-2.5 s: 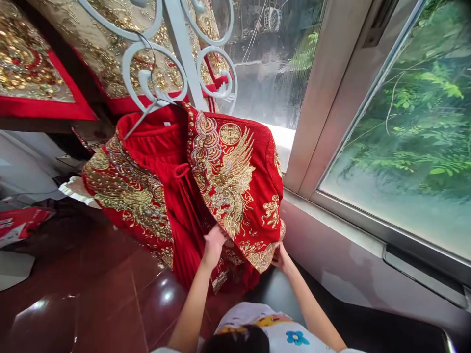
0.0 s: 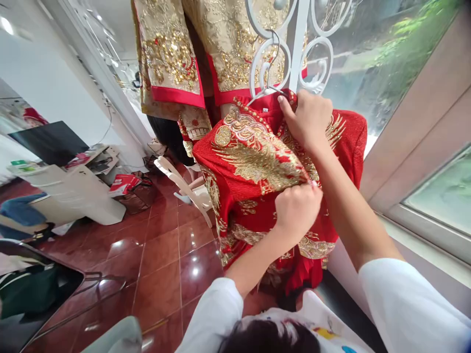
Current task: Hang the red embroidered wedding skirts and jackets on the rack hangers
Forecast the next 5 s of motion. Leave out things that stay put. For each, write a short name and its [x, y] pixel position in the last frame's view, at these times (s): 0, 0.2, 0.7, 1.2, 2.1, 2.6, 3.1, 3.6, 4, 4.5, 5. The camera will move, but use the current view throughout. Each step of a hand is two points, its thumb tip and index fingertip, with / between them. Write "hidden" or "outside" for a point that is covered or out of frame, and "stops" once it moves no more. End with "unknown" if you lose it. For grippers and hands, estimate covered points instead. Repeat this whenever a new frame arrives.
red jacket with gold phoenix embroidery: [272, 181] [273, 185] [272, 181] [273, 174] [268, 180] [265, 172] [268, 168] [265, 163] [263, 166] [262, 169] [261, 171]
left hand: [308, 186]/[301, 196] [288, 192]/[287, 200] [263, 205]/[263, 213] [282, 181]/[272, 196] [244, 144]/[229, 135] [244, 219]/[241, 221] [270, 217]/[274, 219] [253, 250]/[256, 261] [249, 258]/[246, 263] [256, 265]/[249, 272] [266, 257]/[262, 262]
right hand: [281, 95]/[289, 108] [289, 91]/[292, 106] [275, 146]/[269, 127] [274, 118]/[272, 114] [304, 125]/[307, 112] [302, 218]/[304, 214] [272, 213]/[273, 219] [288, 253]/[294, 255] [299, 257]/[296, 253] [289, 256]/[294, 255] [286, 254]/[293, 247]

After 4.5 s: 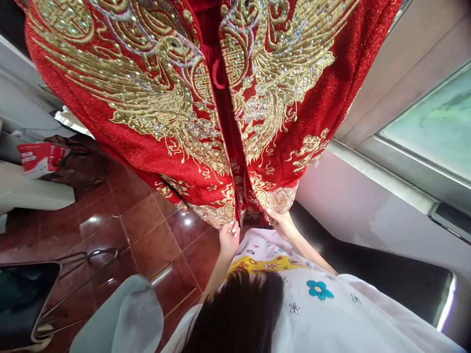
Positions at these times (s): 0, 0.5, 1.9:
left hand: [234, 223]/[228, 230] [243, 216]/[239, 220] [251, 211]/[250, 217]
right hand: [266, 210]/[271, 206] [262, 210]/[269, 199] [256, 208]/[258, 208]

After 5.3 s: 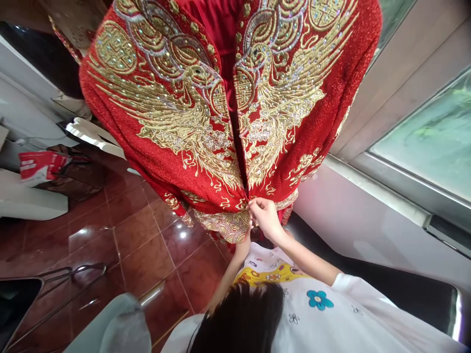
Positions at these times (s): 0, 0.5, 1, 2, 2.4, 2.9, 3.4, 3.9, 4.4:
red jacket with gold phoenix embroidery: [235, 123] [226, 124] [231, 117] [247, 133] [252, 139] [251, 137] [240, 122] [233, 117] [244, 113]
right hand: [248, 205]/[250, 214] [233, 103]/[232, 112] outside [293, 6]/outside [295, 35]/outside [239, 99]/[236, 114] [255, 200]/[251, 203] [249, 203]/[254, 203] [307, 193]/[310, 186]

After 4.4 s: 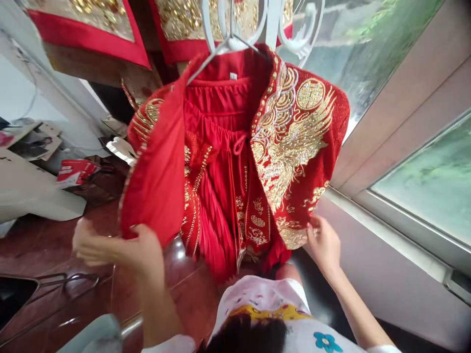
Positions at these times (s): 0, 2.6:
red jacket with gold phoenix embroidery: [247, 152] [342, 329]
left hand: [154, 219]/[99, 210] [225, 180]/[222, 179]

